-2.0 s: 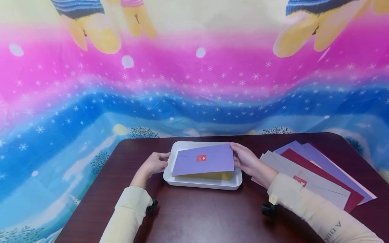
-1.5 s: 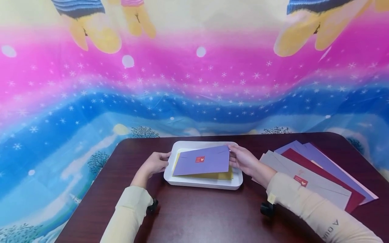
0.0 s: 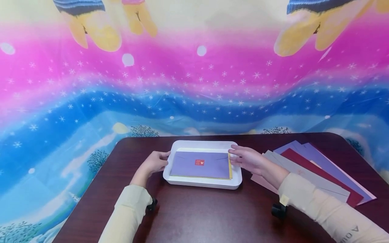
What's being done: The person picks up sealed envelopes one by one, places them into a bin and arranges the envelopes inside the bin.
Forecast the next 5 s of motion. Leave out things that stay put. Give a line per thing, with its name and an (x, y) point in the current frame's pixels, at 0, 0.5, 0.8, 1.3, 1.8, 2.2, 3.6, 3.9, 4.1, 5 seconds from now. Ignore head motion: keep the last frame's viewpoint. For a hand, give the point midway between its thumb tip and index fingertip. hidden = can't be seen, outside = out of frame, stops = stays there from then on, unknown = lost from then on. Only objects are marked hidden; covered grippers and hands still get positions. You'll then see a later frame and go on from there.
gray envelope with red heart sticker: (304, 175) (304, 175) (304, 175) (304, 175) (304, 175) (304, 175) hidden (302, 181) (300, 177) (301, 161)
right hand: (234, 149) (241, 145) (257, 147) (281, 154) (306, 171) (317, 187) unknown

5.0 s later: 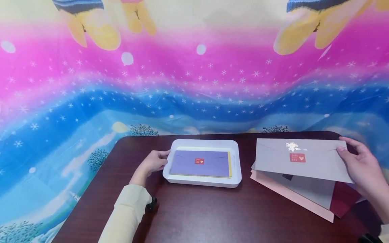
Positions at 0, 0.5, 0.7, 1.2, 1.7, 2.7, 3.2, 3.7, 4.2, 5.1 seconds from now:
gray envelope with red heart sticker: (300, 159) (286, 146) (273, 144) (238, 145) (216, 154) (200, 161) (198, 161) (199, 161) stops
right hand: (340, 141) (327, 129) (311, 126) (272, 129) (248, 135) (230, 145) (226, 146) (228, 148) (228, 149) (230, 144)

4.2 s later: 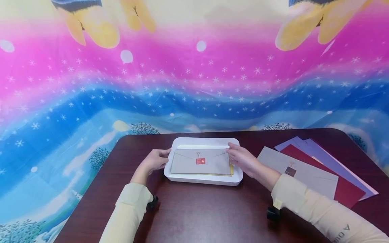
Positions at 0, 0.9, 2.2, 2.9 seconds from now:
right hand: (229, 147) (231, 143) (280, 146) (294, 159)

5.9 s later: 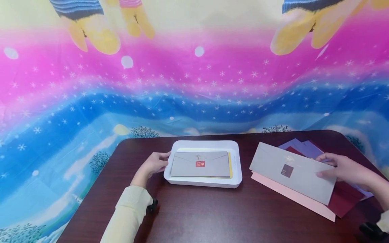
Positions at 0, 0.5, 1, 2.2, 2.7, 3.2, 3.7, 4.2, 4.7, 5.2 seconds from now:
gray envelope with brown sticker: (292, 172) (289, 170) (294, 160) (263, 147) (244, 145) (224, 149) (208, 159) (202, 161) (199, 162) (198, 162)
right hand: (319, 168) (315, 160) (323, 146) (295, 129) (275, 126) (254, 130) (235, 138) (229, 141) stops

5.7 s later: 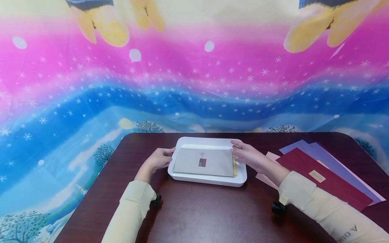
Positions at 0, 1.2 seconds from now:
right hand: (233, 147) (257, 140)

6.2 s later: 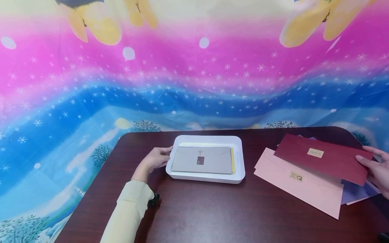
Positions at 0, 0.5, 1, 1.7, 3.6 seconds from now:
dark red envelope with gold sticker: hidden (322, 148) (305, 143) (270, 131) (207, 152)

